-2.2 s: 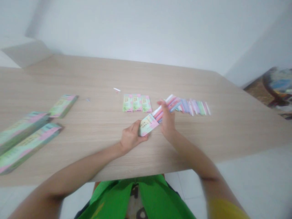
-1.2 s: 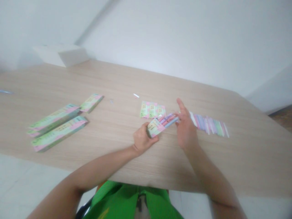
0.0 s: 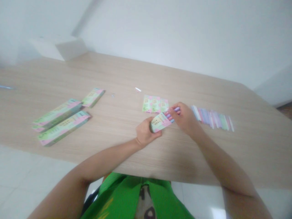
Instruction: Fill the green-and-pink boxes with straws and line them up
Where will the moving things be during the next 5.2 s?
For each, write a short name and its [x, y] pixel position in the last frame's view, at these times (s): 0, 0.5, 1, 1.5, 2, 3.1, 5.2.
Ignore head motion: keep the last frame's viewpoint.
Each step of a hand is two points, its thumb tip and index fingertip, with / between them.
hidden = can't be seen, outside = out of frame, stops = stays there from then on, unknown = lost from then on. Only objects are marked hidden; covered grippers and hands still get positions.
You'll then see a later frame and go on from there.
green-and-pink straw box: [159, 122] [157, 122] [154, 120] [154, 126] [158, 124] [156, 129] [166, 108]
left hand: [159, 130]/[153, 118] [160, 131]/[153, 117] [156, 127]/[149, 110] [158, 132]/[149, 119] [160, 134]/[154, 117] [164, 136]/[154, 119] [64, 87]/[51, 96]
right hand: [170, 108]/[170, 109] [166, 114]/[163, 103] [162, 112]/[155, 110] [162, 128]/[157, 120] [163, 124]/[162, 114] [157, 123]/[152, 114] [148, 139]/[143, 143]

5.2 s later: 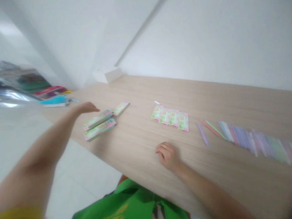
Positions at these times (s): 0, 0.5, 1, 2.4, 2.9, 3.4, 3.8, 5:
green-and-pink straw box: [98, 119] hidden hidden [172, 147] [173, 146] [172, 145] [172, 143] hidden
bunch of pastel straws: hidden hidden hidden [212, 126] [216, 126] [223, 127] [227, 130] [221, 128]
right hand: [161, 151]/[156, 154] [160, 151]/[156, 154] [184, 139]/[181, 137] [207, 128]/[211, 128] [216, 126]/[218, 125] [218, 124]/[224, 127] [224, 132]/[229, 131] [205, 120]/[206, 116]

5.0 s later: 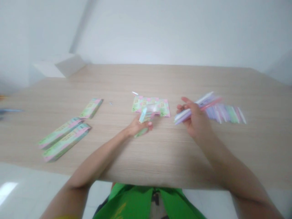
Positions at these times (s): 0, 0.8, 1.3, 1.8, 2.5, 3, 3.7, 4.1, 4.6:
green-and-pink straw box: hidden [149, 141] [147, 145] [150, 152] [151, 146] [151, 138] [154, 139] [155, 138] [157, 137]
bunch of pastel straws: [197, 108] [182, 123] [184, 132] [177, 131] [167, 130] [160, 129] stops
right hand: [183, 104]/[183, 99] [178, 118]/[175, 119] [175, 125]/[178, 124] [172, 125]/[168, 124] unknown

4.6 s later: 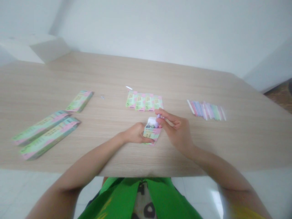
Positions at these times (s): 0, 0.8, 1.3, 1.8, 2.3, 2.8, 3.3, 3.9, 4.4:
bunch of pastel straws: [156, 122] [160, 123] [158, 123] [158, 129] [162, 128] [156, 128] [156, 129] [157, 129] [154, 128]
left hand: [153, 143]/[151, 138] [154, 139]/[157, 128] [156, 139]/[157, 133] [157, 140]/[157, 135] [156, 141]/[158, 136] [155, 141]/[155, 136] [155, 141]/[156, 135] [155, 141]/[155, 136] [154, 141]/[154, 136]
right hand: [159, 119]/[156, 112] [165, 121]/[163, 112] [158, 123]/[156, 116] [167, 126]/[161, 125] [166, 122]/[170, 124] [161, 135]/[159, 127] [164, 135]/[164, 131] [166, 124]/[168, 126] [159, 130]/[164, 131]

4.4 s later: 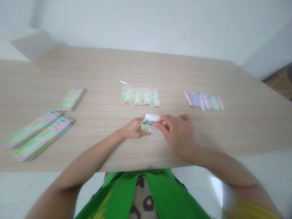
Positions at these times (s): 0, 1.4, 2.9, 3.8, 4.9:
green-and-pink straw box: [150, 124] [146, 120] [151, 127] [149, 118] [138, 113]
left hand: [151, 136]/[151, 131] [146, 126]/[142, 108] [157, 130]/[153, 115] [160, 124]/[153, 106] [147, 117]/[133, 101]
right hand: [153, 124]/[160, 125] [153, 109]/[148, 107] [156, 121]/[154, 115] [154, 113]/[152, 105] [141, 108]/[138, 104]

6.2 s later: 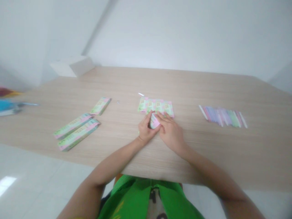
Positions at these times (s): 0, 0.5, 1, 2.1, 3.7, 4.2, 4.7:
green-and-pink straw box: [154, 121] [156, 127] [180, 117] [179, 111] [182, 110] stops
green-and-pink straw box: [101, 106] [101, 106] [101, 106] [102, 99] [167, 146] [167, 147] [165, 143]
bunch of pastel straws: hidden hidden hidden hidden [200, 112] [209, 112] [210, 111]
left hand: [162, 124]/[152, 110] [159, 115]/[150, 107] [166, 124]/[154, 114] [107, 105]/[97, 101] [162, 145]/[169, 136] [165, 146]/[169, 136] [163, 143]/[166, 133]
right hand: [162, 127]/[153, 113] [163, 132]/[159, 126] [180, 117]/[177, 118] [182, 115]/[180, 116] [189, 111]/[192, 110] [206, 112]/[208, 113] [206, 110]/[209, 111]

